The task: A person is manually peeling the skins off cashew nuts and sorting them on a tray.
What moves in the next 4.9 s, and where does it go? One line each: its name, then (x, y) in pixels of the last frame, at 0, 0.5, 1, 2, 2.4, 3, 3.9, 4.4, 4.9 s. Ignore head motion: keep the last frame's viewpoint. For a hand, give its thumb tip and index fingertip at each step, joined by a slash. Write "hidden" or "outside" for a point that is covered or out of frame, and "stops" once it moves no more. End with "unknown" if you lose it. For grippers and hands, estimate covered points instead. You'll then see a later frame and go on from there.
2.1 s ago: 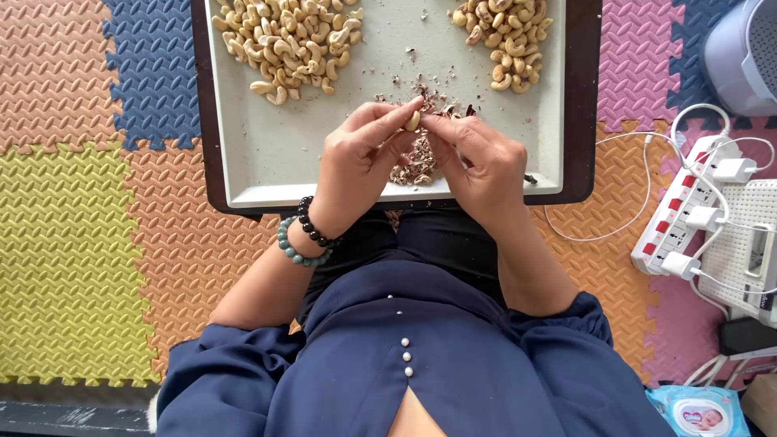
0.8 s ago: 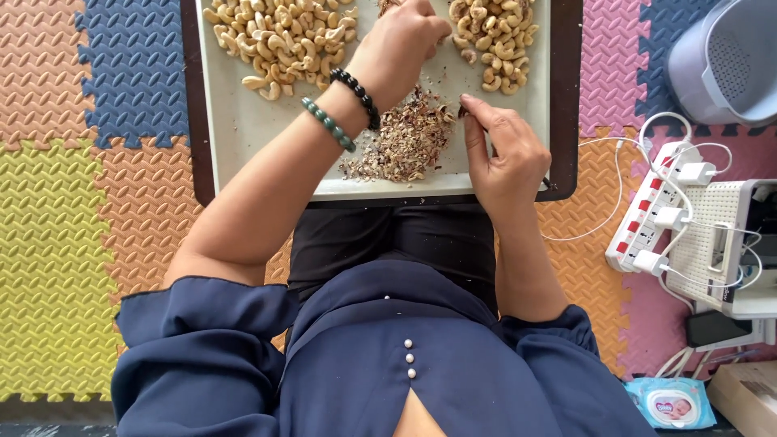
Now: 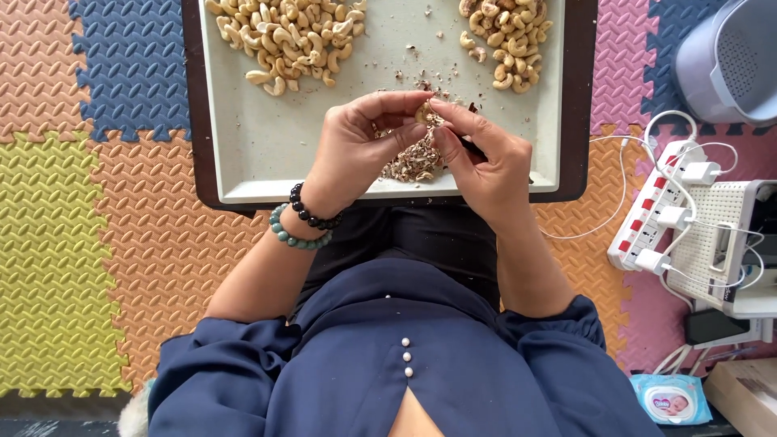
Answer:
small black peeling knife: (471, 146) (487, 139) (473, 135) (474, 130) (478, 132) (513, 124) (461, 142) stops
cashew nut: (424, 115) (421, 118) (408, 106) stops
left hand: (429, 130)/(424, 98) (430, 132)/(420, 106) (414, 125)/(408, 94) (407, 122)/(407, 91) (389, 104)/(409, 94) (410, 117)/(415, 103) (408, 122)/(407, 102) (404, 114)/(403, 102) (410, 117)/(401, 91)
right hand: (437, 128)/(435, 104) (432, 118)/(423, 101) (433, 122)/(427, 95) (442, 110)/(441, 79) (448, 111)/(444, 89) (488, 103)/(490, 81) (427, 129)/(424, 107) (426, 122)/(416, 109) (424, 118)/(413, 105)

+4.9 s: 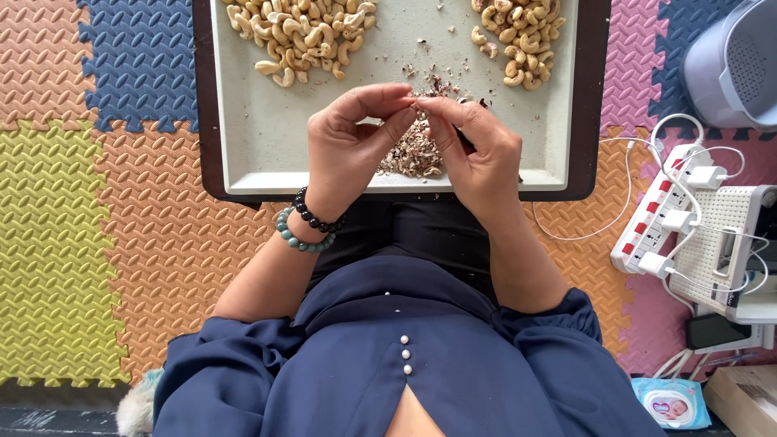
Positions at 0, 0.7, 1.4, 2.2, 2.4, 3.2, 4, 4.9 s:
small black peeling knife: (465, 141) (502, 148) (512, 129) (460, 149) (457, 151) (476, 147) (473, 143) (460, 142)
cashew nut: (478, 36) (478, 36) (447, 79) (416, 120) (414, 124) (409, 118) (407, 116) (412, 111)
left hand: (416, 114)/(408, 88) (352, 38)/(352, 18) (458, 77)/(466, 60) (418, 133)/(409, 96) (417, 136)/(406, 97) (410, 135)/(397, 83) (408, 135)/(391, 74) (396, 107)/(408, 110)
right hand: (431, 115)/(420, 102) (466, 123)/(461, 105) (490, 114)/(492, 87) (429, 132)/(424, 111) (425, 135)/(420, 117) (420, 126)/(419, 105) (424, 124)/(418, 102) (428, 122)/(420, 106)

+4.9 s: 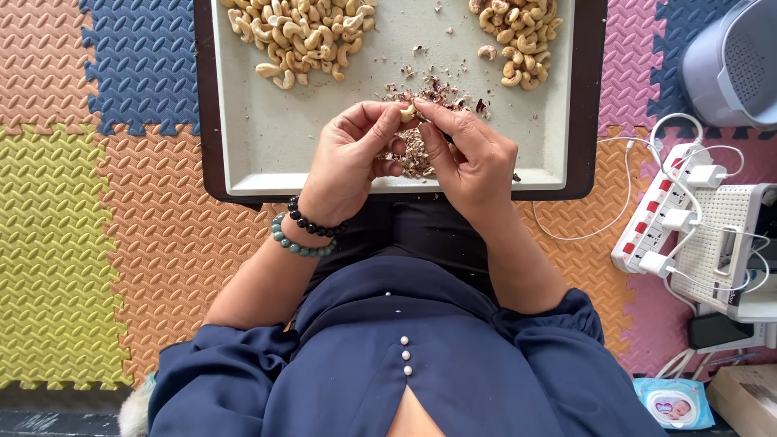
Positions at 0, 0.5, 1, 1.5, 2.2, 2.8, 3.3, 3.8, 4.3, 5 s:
small black peeling knife: (456, 143) (459, 142) (458, 142) (458, 145) (455, 145) (460, 142) (461, 144) (491, 149) (528, 119) (479, 123)
cashew nut: (487, 52) (487, 52) (487, 52) (487, 52) (487, 52) (487, 52) (487, 52) (487, 52) (485, 65) (431, 116)
left hand: (393, 108)/(405, 111) (388, 107)/(402, 108) (389, 111)/(401, 111) (391, 109)/(398, 114) (384, 109)/(397, 119) (389, 110)/(394, 110) (397, 119)/(398, 116) (359, 41)/(354, 12) (473, 68)/(479, 59) (418, 127)/(421, 123)
right hand: (424, 123)/(416, 107) (429, 120)/(421, 105) (428, 117)/(419, 104) (421, 120)/(411, 109) (419, 117)/(411, 109) (428, 119)/(420, 104) (431, 115)/(418, 104) (459, 122)/(453, 105) (492, 105)/(526, 67) (432, 129)/(441, 119)

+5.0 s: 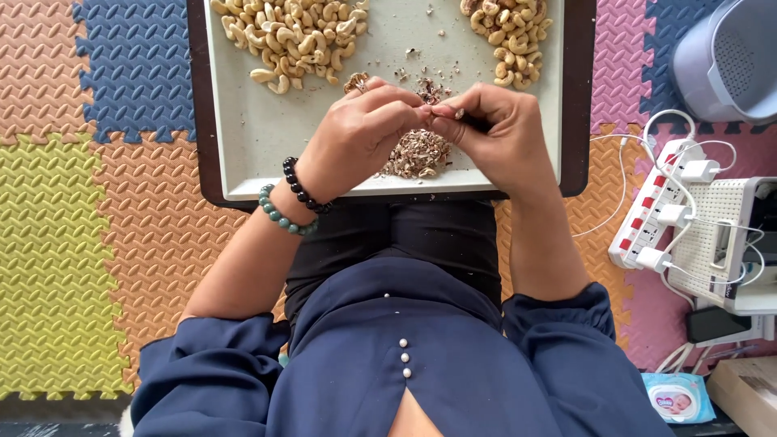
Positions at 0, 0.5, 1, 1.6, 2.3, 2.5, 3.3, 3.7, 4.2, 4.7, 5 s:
small black peeling knife: (475, 121) (468, 108) (466, 113) (461, 116) (459, 111) (455, 136) (456, 139) (451, 140) (462, 132) (456, 140) (455, 141)
cashew nut: (426, 114) (418, 95) (415, 103) (415, 104) (399, 99) (402, 98) (402, 101) (403, 101) (407, 108) (399, 100) (398, 105)
left hand: (414, 126)/(416, 123) (412, 111)/(409, 85) (409, 117)/(411, 89) (411, 120)/(406, 115) (401, 108)/(400, 79) (401, 113)/(399, 83) (402, 113)/(400, 90) (403, 115)/(399, 95) (404, 117)/(404, 100) (398, 111)/(400, 84) (399, 113)/(403, 87)
right hand: (428, 128)/(437, 118) (415, 109)/(426, 94) (420, 115)/(426, 101) (418, 106)/(440, 101) (429, 102)/(437, 58) (424, 120)/(417, 91) (415, 114)/(409, 90) (416, 117)/(408, 99) (433, 101)/(419, 86) (418, 118)/(409, 101) (410, 121)/(404, 107)

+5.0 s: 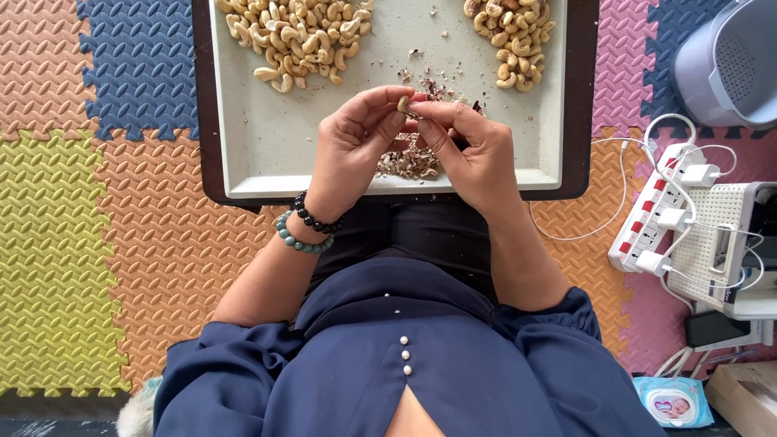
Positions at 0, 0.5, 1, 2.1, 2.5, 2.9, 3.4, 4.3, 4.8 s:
small black peeling knife: (459, 141) (460, 139) (464, 134) (476, 127) (516, 123) (540, 120) (535, 125) (478, 139) (468, 142)
cashew nut: hidden hidden hidden hidden hidden hidden hidden (426, 96) (415, 109)
left hand: (403, 112)/(407, 86) (405, 111)/(407, 87) (402, 113)/(406, 91) (395, 108)/(398, 85) (386, 78)/(398, 66) outside outside (416, 105)/(421, 88) (418, 123)/(416, 94)
right hand: (414, 120)/(408, 107) (420, 121)/(414, 103) (424, 116)/(417, 105) (442, 115)/(440, 81) (485, 103)/(485, 78) (514, 99)/(515, 78) (511, 96)/(504, 81) (441, 112)/(433, 91) (429, 120)/(426, 92)

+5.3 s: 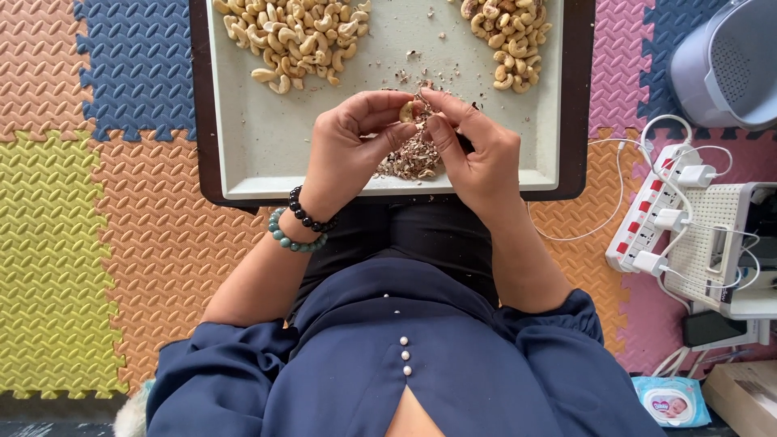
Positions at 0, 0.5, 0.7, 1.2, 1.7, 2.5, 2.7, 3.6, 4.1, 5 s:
small black peeling knife: (464, 141) (456, 143) (471, 144) (454, 144) (452, 143) (468, 144) (463, 140) (459, 147) (465, 149) (502, 142)
left hand: (415, 127)/(408, 95) (408, 130)/(407, 102) (405, 129)/(405, 106) (404, 129)/(403, 99) (407, 133)/(400, 105) (407, 132)/(402, 107) (410, 127)/(397, 102) (406, 133)/(400, 114) (407, 134)/(400, 111) (466, 9)/(465, 5)
right hand: (428, 118)/(420, 94) (413, 127)/(410, 107) (417, 124)/(406, 107) (413, 127)/(405, 101) (414, 127)/(405, 103) (414, 127)/(400, 101) (427, 120)/(416, 99) (420, 124)/(409, 113) (421, 126)/(408, 117) (474, 123)/(472, 103)

